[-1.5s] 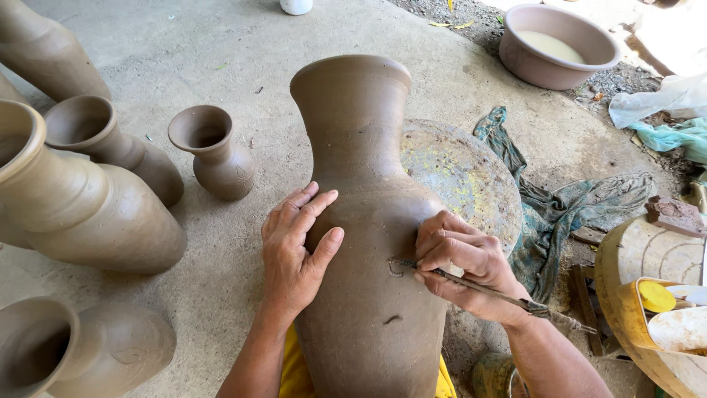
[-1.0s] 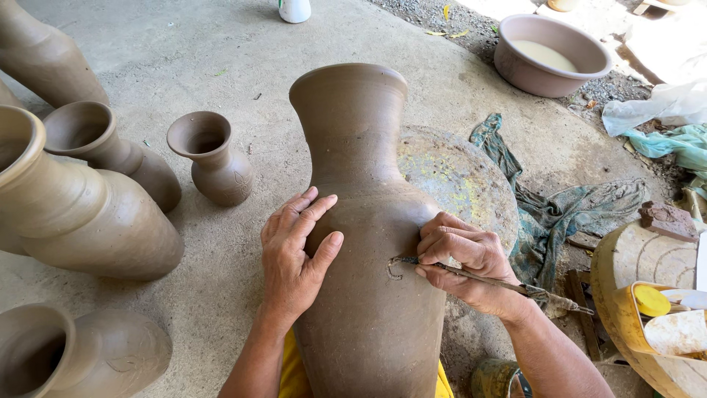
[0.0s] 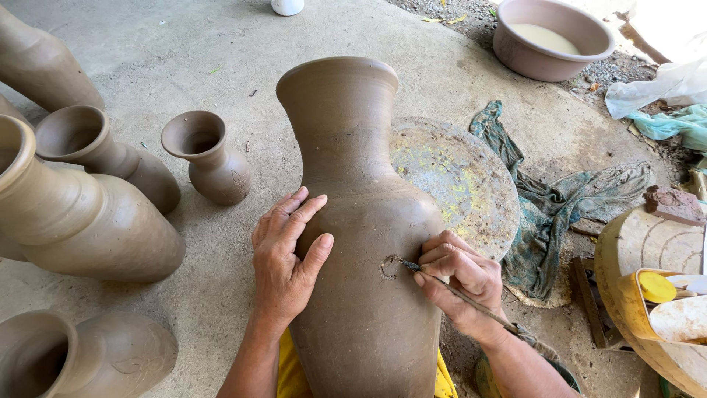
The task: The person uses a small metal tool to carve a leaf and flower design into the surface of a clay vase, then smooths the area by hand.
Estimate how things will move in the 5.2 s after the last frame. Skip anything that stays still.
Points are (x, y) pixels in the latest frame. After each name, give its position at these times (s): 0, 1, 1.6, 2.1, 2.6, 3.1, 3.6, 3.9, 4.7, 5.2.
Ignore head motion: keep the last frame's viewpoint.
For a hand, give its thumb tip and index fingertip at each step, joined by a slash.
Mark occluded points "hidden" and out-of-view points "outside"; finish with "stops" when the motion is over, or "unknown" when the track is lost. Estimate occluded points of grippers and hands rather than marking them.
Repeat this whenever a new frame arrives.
thin metal carving tool: (477, 308) (443, 341) (437, 353) (478, 333) (442, 333) (428, 336) (475, 339) (480, 335) (491, 297) (484, 290)
left hand: (332, 237)/(321, 202) (332, 237)/(320, 202) (332, 237)/(320, 203) (428, 356)/(409, 302) (354, 226)/(330, 186) stops
right hand: (415, 274)/(429, 275) (413, 284)/(424, 301) (408, 295)/(421, 313) (456, 283)/(460, 276) (403, 282)/(414, 289) (389, 284)/(401, 291) (410, 300)/(416, 289) (412, 296)/(417, 288) (409, 283)/(416, 276) (398, 275)/(405, 270)

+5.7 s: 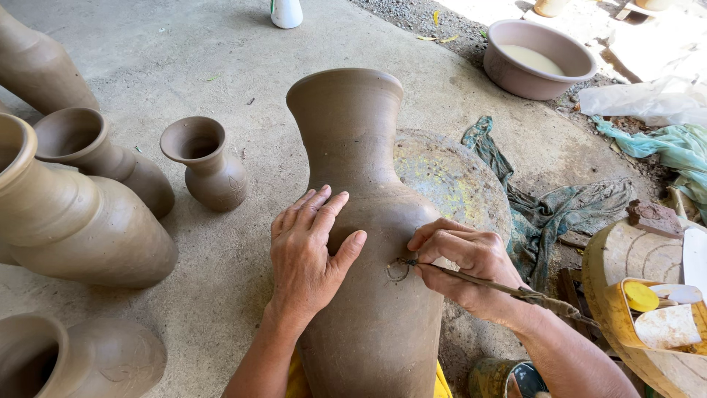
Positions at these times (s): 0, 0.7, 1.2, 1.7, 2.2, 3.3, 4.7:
thin metal carving tool: (499, 289) (487, 329) (501, 329) (491, 357) (441, 355) (410, 362) (423, 390)
left hand: (365, 233)/(341, 196) (365, 231)/(340, 194) (440, 394)/(430, 358) (390, 294)/(380, 293) (368, 233)/(340, 192) stops
right hand: (421, 272)/(427, 265) (424, 285)/(433, 288) (505, 291)/(477, 271) (485, 332)/(450, 310) (409, 306)/(419, 310) (392, 301)/(404, 316) (396, 338)/(407, 349)

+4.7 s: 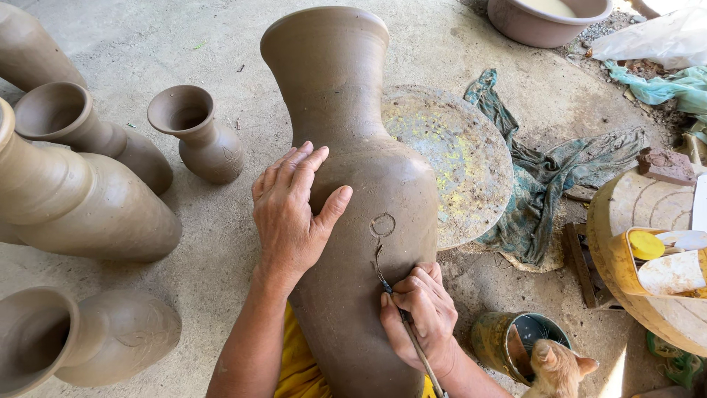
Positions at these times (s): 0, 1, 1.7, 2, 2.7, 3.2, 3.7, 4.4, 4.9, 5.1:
thin metal carving tool: (414, 343) (485, 346) (441, 310) (433, 308) (439, 346) (496, 331) (513, 274) (395, 147) (388, 152) (376, 151)
left hand: (351, 191)/(322, 152) (348, 191)/(320, 153) (350, 195)/(321, 156) (351, 194)/(321, 157) (351, 191)/(322, 153) (396, 273)/(382, 209) (345, 183)/(320, 144) (338, 191)/(313, 156) stops
right hand: (387, 295)/(397, 304) (419, 300)/(436, 308) (402, 253)/(415, 263) (404, 259)/(416, 272) (408, 296)/(423, 312) (447, 304)/(456, 306) (459, 284)/(459, 273) (368, 212)/(363, 196) (363, 212)/(358, 198) (362, 213)/(355, 201)

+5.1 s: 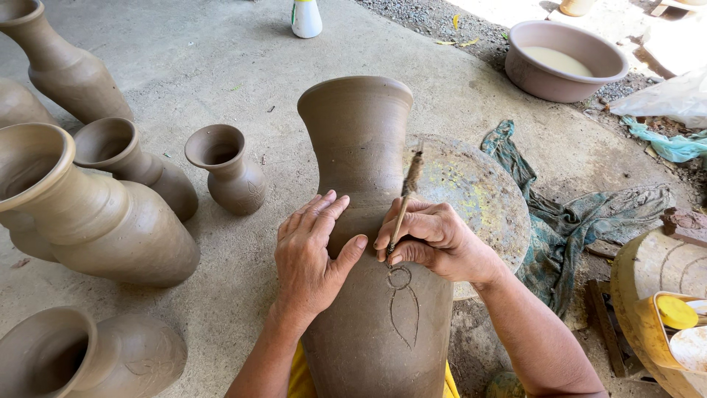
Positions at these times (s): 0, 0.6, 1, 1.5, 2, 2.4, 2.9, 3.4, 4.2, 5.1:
thin metal carving tool: (405, 202) (405, 183) (419, 162) (431, 149) (491, 203) (486, 230) (480, 195) (434, 149) (500, 184) (512, 274)
left hand: (366, 237)/(341, 200) (365, 239)/(340, 202) (364, 239)/(339, 203) (364, 242)/(342, 207) (367, 241)/(343, 204) (368, 241)/(344, 203) (367, 242)/(343, 205) (365, 244)/(341, 209) (386, 257)/(366, 213) (380, 251)/(356, 206)
right hand: (389, 260)/(383, 249) (382, 239)/(379, 230) (385, 220)/(388, 213) (396, 200)/(407, 200) (424, 246)/(425, 237) (421, 262)/(424, 249) (427, 239)/(429, 229) (407, 200)/(407, 196) (441, 209)/(440, 205) (428, 275)/(438, 268)

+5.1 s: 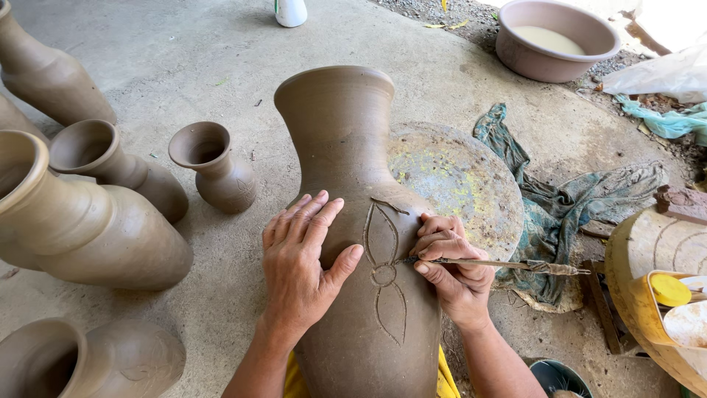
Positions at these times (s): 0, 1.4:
thin metal carving tool: (495, 263) (512, 269)
right hand: (412, 268)/(421, 261) (456, 262)/(464, 258)

